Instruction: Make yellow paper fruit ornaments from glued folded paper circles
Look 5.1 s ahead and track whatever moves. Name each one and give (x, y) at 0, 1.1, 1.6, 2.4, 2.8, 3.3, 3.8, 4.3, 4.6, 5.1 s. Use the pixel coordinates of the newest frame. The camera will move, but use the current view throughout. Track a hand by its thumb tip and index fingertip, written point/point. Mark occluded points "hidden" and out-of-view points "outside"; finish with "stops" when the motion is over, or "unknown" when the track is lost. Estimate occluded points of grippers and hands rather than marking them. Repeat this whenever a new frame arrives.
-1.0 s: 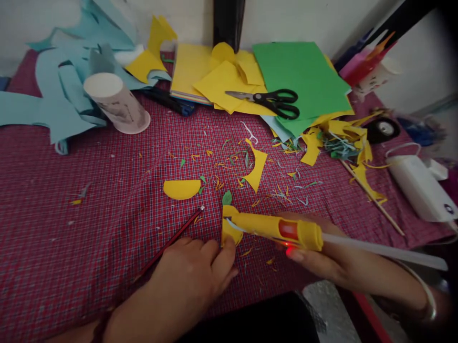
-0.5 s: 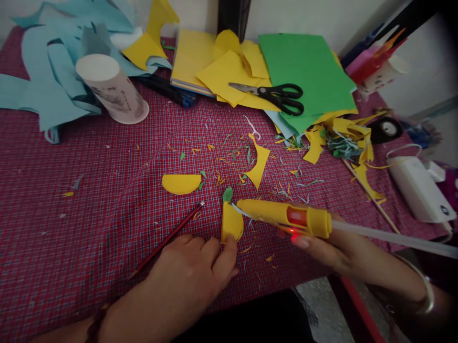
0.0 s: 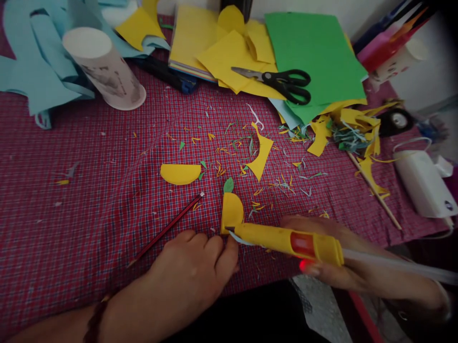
yellow hot glue gun: (295, 242) (303, 216) (295, 241) (308, 222) (310, 218) (298, 212) (361, 248) (350, 190) (360, 196) (360, 196)
folded yellow paper circle: hidden hidden hidden hidden hidden hidden hidden (200, 226) (203, 233) (208, 242)
left hand: (223, 261)/(232, 245) (226, 263)/(234, 242) (224, 264)/(231, 249) (224, 262)/(234, 242) (223, 263)/(234, 243) (225, 259)/(234, 243) (230, 293)/(242, 246) (200, 239)/(201, 183) (192, 234)/(207, 199) (214, 245)/(219, 200)
right hand: (306, 263)/(309, 262) (302, 241)/(289, 226) (298, 266)/(303, 266) (306, 247)/(289, 231) (307, 242)/(290, 228) (297, 233)/(284, 230) (331, 255)/(323, 240) (350, 207)/(351, 191) (332, 244)/(323, 219) (218, 235)/(220, 238)

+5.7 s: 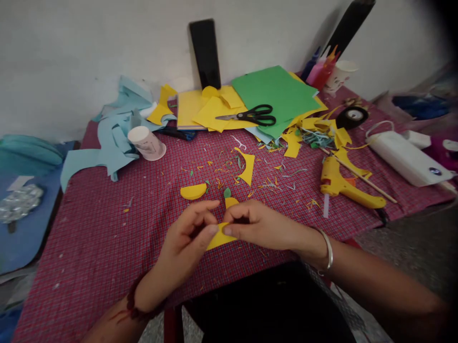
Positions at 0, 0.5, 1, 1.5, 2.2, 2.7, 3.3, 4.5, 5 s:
folded yellow paper circle: (221, 236) (220, 218) (221, 218) (223, 215) (223, 214) (224, 226) (235, 209) (232, 212) (233, 212)
left hand: (212, 222)/(218, 205) (200, 208)/(209, 206) (216, 218)/(216, 215) (226, 228)/(223, 217) (203, 209)/(210, 209) (226, 224)/(217, 229) (217, 230)/(224, 229) stops
right hand: (223, 230)/(232, 236) (223, 217)/(239, 219) (219, 219)/(238, 223) (227, 204)/(231, 214) (232, 206)/(238, 210) (229, 216)/(230, 207) (240, 205)/(240, 205) (237, 208)/(237, 211) (237, 208)/(237, 212)

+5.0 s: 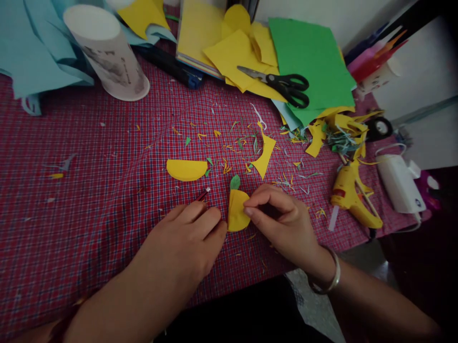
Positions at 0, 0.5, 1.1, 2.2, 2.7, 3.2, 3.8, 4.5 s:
bunch of folded yellow paper circles: (187, 170) (187, 170) (187, 170) (187, 170) (189, 171) (186, 184) (213, 225) (162, 150)
folded yellow paper circle: hidden hidden hidden hidden hidden hidden (248, 225) (251, 192)
left hand: (214, 235)/(224, 228) (222, 236)/(233, 224) (222, 239)/(233, 225) (219, 234)/(232, 223) (176, 174)/(186, 157) (173, 178)/(172, 183) (200, 209)/(195, 216) (152, 160)/(135, 168)
right hand: (246, 207)/(247, 213) (245, 206)/(245, 210) (243, 203)/(243, 208) (247, 214)/(236, 217) (278, 201)/(269, 203) unknown

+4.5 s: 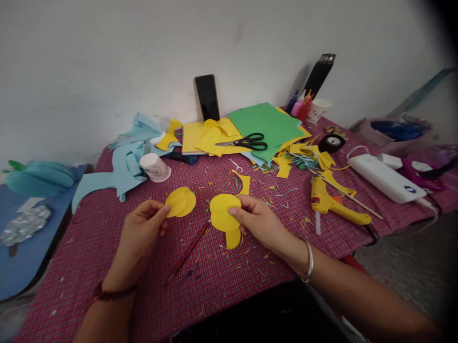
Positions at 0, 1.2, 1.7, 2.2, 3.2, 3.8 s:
yellow hot glue gun: (324, 198) (324, 198) (324, 198) (306, 231) (266, 217) (270, 225)
folded yellow paper circle: (225, 212) (180, 218) (181, 213) (187, 216) (189, 221) (188, 216)
left hand: (176, 208)/(168, 214) (176, 215)/(171, 212) (179, 210)/(175, 207) (184, 211)/(180, 208) stops
right hand: (227, 209)/(234, 215) (326, 200)/(323, 185) (330, 210)/(326, 195) (302, 253)/(286, 245) (271, 232)/(263, 236) (278, 245)/(264, 241)

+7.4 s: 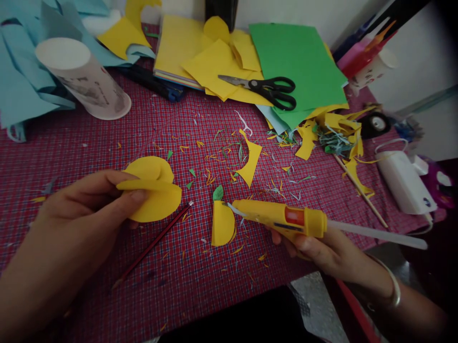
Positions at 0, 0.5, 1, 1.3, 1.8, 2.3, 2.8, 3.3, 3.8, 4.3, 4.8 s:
yellow hot glue gun: (286, 216) (274, 215) (343, 209) (338, 198) (343, 202) stops
folded yellow paper circle: hidden hidden (154, 202) (161, 228) (239, 307) (255, 214) (227, 223) (225, 224) stops
right hand: (292, 243)/(275, 241) (281, 241)/(269, 239) (337, 224)/(342, 208) (342, 214)/(345, 197) outside/(237, 291) (259, 206)/(260, 217) (232, 209)/(242, 218) (228, 211)/(238, 220) (227, 209)/(235, 218) stops

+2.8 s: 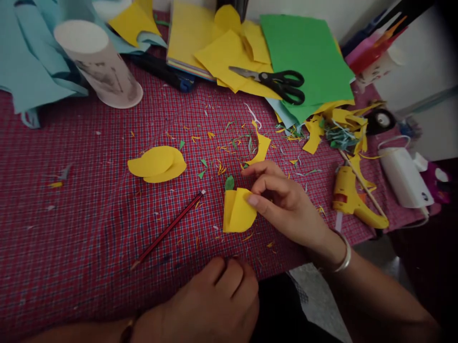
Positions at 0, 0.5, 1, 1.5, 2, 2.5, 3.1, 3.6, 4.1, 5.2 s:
left hand: (252, 302)/(248, 286) (255, 303)/(248, 290) (237, 268)/(243, 244) (233, 255)/(234, 231) (234, 247)/(234, 221) (230, 246)/(232, 223) (227, 240)/(222, 213) (232, 242)/(228, 217) (236, 248)/(235, 228) (168, 167)/(163, 159)
right hand: (246, 197)/(255, 206) (242, 199)/(251, 208) (240, 198)/(248, 206) (240, 196)/(247, 204) (238, 198)/(247, 205) (237, 199)/(245, 205) (237, 197)/(245, 205) (237, 197)/(246, 205) (253, 198)/(246, 201) (253, 208)/(245, 219)

